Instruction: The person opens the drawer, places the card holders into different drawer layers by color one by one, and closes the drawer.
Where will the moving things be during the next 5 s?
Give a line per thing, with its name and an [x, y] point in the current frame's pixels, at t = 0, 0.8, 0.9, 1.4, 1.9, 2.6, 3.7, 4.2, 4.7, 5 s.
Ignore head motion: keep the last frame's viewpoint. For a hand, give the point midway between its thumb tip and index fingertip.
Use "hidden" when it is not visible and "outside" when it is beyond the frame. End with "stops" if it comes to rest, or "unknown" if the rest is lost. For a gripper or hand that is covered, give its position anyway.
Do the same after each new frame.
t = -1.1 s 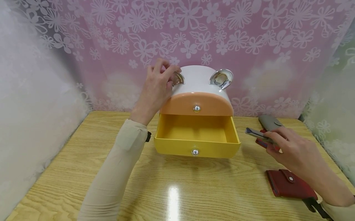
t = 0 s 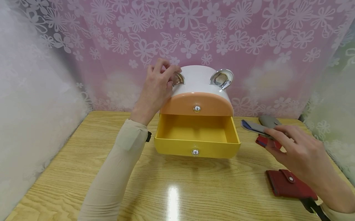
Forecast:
gray card holder: [257, 128] [252, 124] [250, 124] [239, 124] [225, 124] [210, 125] [200, 124] [205, 135] stops
right hand: [269, 137] [265, 134] [262, 133] [252, 133] [237, 134] [217, 134] [210, 127] [211, 126] [216, 122] [223, 117]

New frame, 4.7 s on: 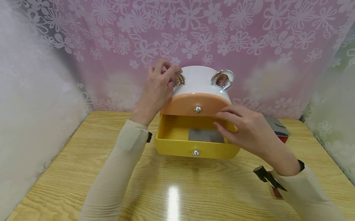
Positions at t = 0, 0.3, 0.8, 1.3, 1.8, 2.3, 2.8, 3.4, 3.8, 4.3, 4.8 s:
right hand: [217, 122] [224, 117] [237, 113] [245, 114] [252, 114] [257, 114] [264, 116] [268, 118] [270, 121] [268, 125] [269, 128]

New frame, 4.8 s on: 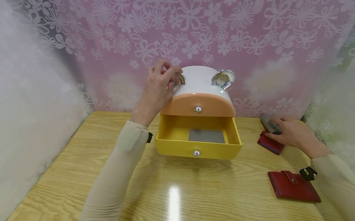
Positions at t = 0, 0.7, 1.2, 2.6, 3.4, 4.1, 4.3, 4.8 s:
right hand: [270, 128] [271, 130] [274, 130] [281, 126] [284, 127] [285, 126] stops

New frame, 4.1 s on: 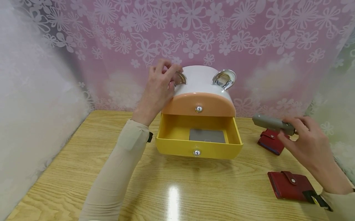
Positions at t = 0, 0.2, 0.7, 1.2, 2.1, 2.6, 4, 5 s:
gray card holder: [273, 125] [273, 123] [272, 121] [271, 120] [258, 122] [248, 123] [210, 130] [206, 127]
right hand: [286, 126] [286, 126] [287, 124] [290, 125] [277, 127] [268, 128] [229, 133] [220, 131]

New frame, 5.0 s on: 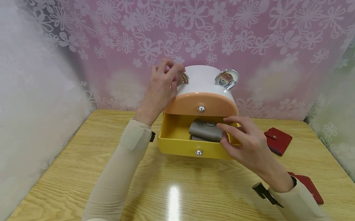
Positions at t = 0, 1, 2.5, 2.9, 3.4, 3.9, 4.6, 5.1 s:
yellow drawer with silver knob: [200, 144] [200, 144] [200, 144] [201, 142] [200, 140] [201, 136] [201, 133] [201, 130]
right hand: [223, 131] [213, 150] [203, 156] [203, 153] [204, 149] [204, 146] [203, 142] [203, 140]

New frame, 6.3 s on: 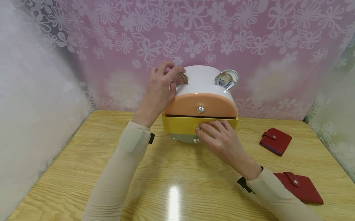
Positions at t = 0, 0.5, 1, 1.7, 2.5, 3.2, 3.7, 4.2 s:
right hand: [201, 133] [201, 131] [201, 132] [201, 130] [201, 139] [199, 144] stops

